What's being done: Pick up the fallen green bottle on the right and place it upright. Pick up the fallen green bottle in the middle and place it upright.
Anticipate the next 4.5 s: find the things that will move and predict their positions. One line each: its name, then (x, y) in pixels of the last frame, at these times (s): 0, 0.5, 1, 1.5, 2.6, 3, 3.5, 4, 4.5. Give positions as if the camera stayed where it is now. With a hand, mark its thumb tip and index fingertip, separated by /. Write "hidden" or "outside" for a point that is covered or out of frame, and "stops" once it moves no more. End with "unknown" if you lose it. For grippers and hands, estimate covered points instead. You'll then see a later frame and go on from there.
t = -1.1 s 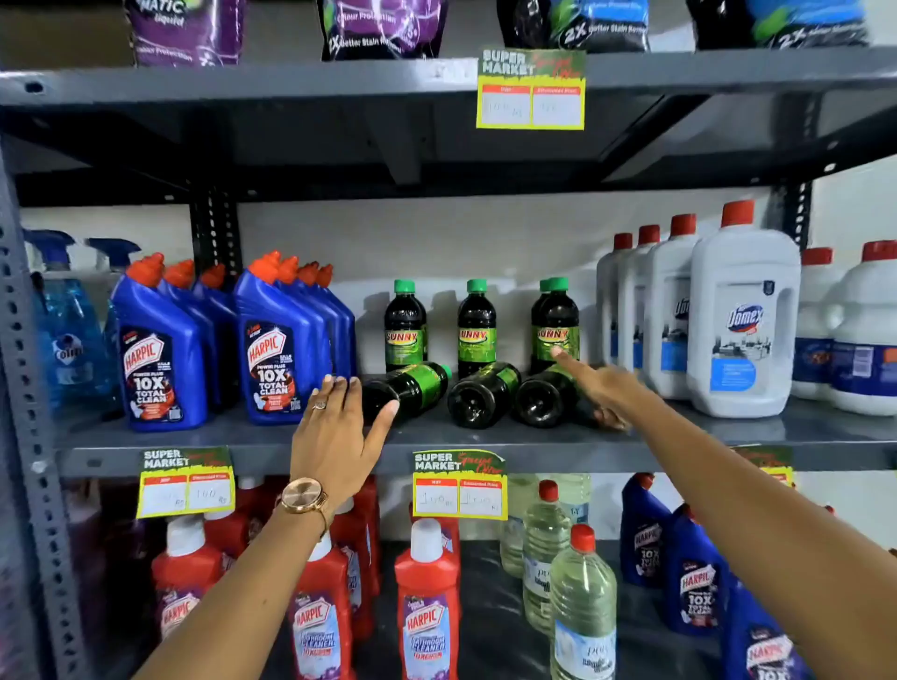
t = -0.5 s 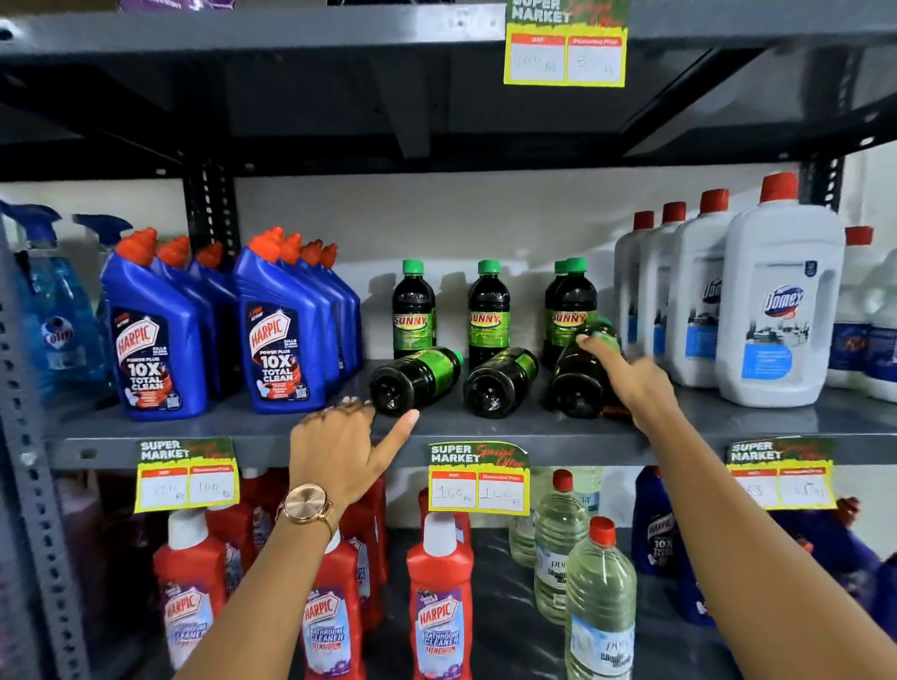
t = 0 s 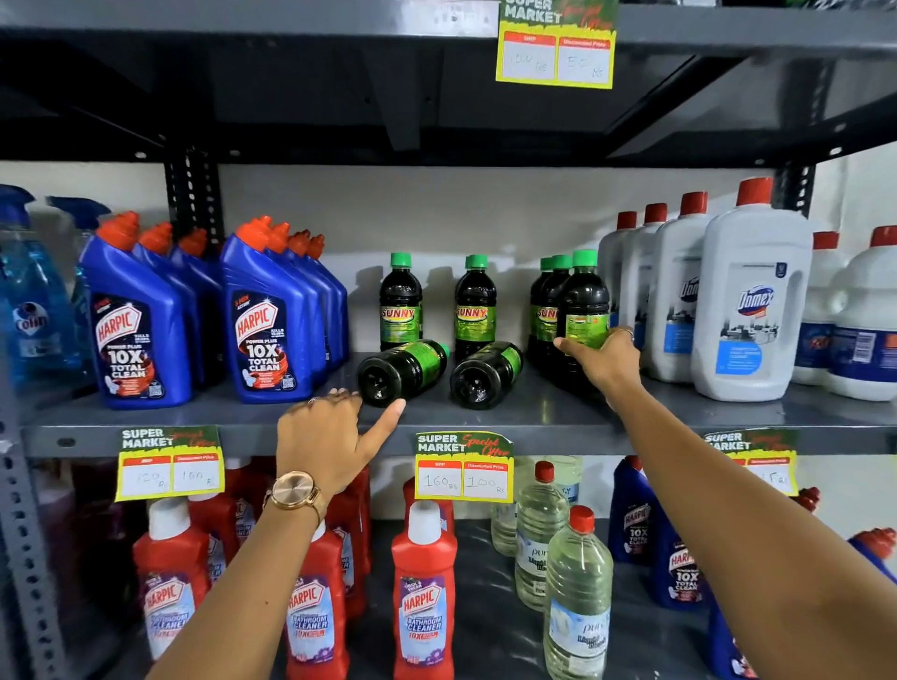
dark Sunny bottle with green cap and label: (486, 374) (486, 374) (486, 374) (486, 374) (495, 322) (492, 323) (489, 322) stops
right hand: (555, 343)/(601, 339) (556, 360)/(586, 358) (556, 370)/(595, 360) (514, 312)/(540, 359) (458, 354)/(514, 334) (458, 360)/(508, 339) (466, 372)/(502, 354) (442, 314)/(472, 349) (382, 336)/(409, 374)

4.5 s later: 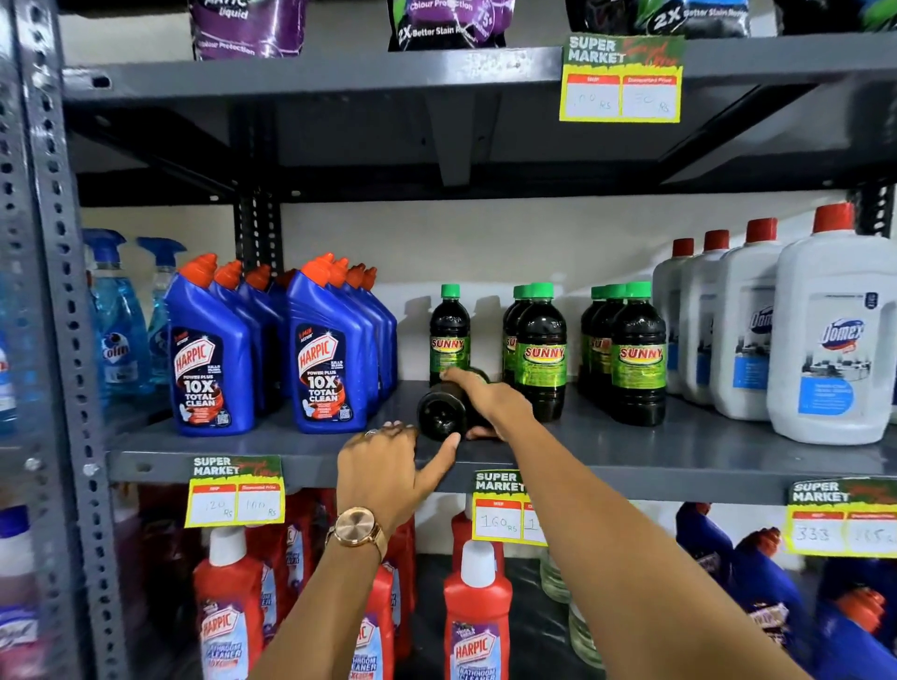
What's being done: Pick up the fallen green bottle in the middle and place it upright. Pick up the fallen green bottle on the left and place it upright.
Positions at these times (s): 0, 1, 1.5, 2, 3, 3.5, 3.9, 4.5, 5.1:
dark Sunny bottle with green cap and label: (453, 405) (454, 354) (452, 352) (451, 351) (454, 351) stops
left hand: (455, 435)/(412, 465) (453, 435)/(410, 465) (454, 434)/(409, 462) (453, 433)/(406, 451) (476, 401)/(432, 384) (470, 401)/(430, 388) (511, 420)/(495, 411) (569, 439)/(560, 422) (571, 439)/(564, 422)
right hand: (437, 369)/(462, 407) (428, 394)/(467, 370) (425, 397)/(471, 370) (430, 386)/(472, 372) (520, 404)/(550, 388) (521, 403)/(550, 388) (635, 349)/(669, 335) (603, 404)/(640, 390) (602, 405)/(640, 391)

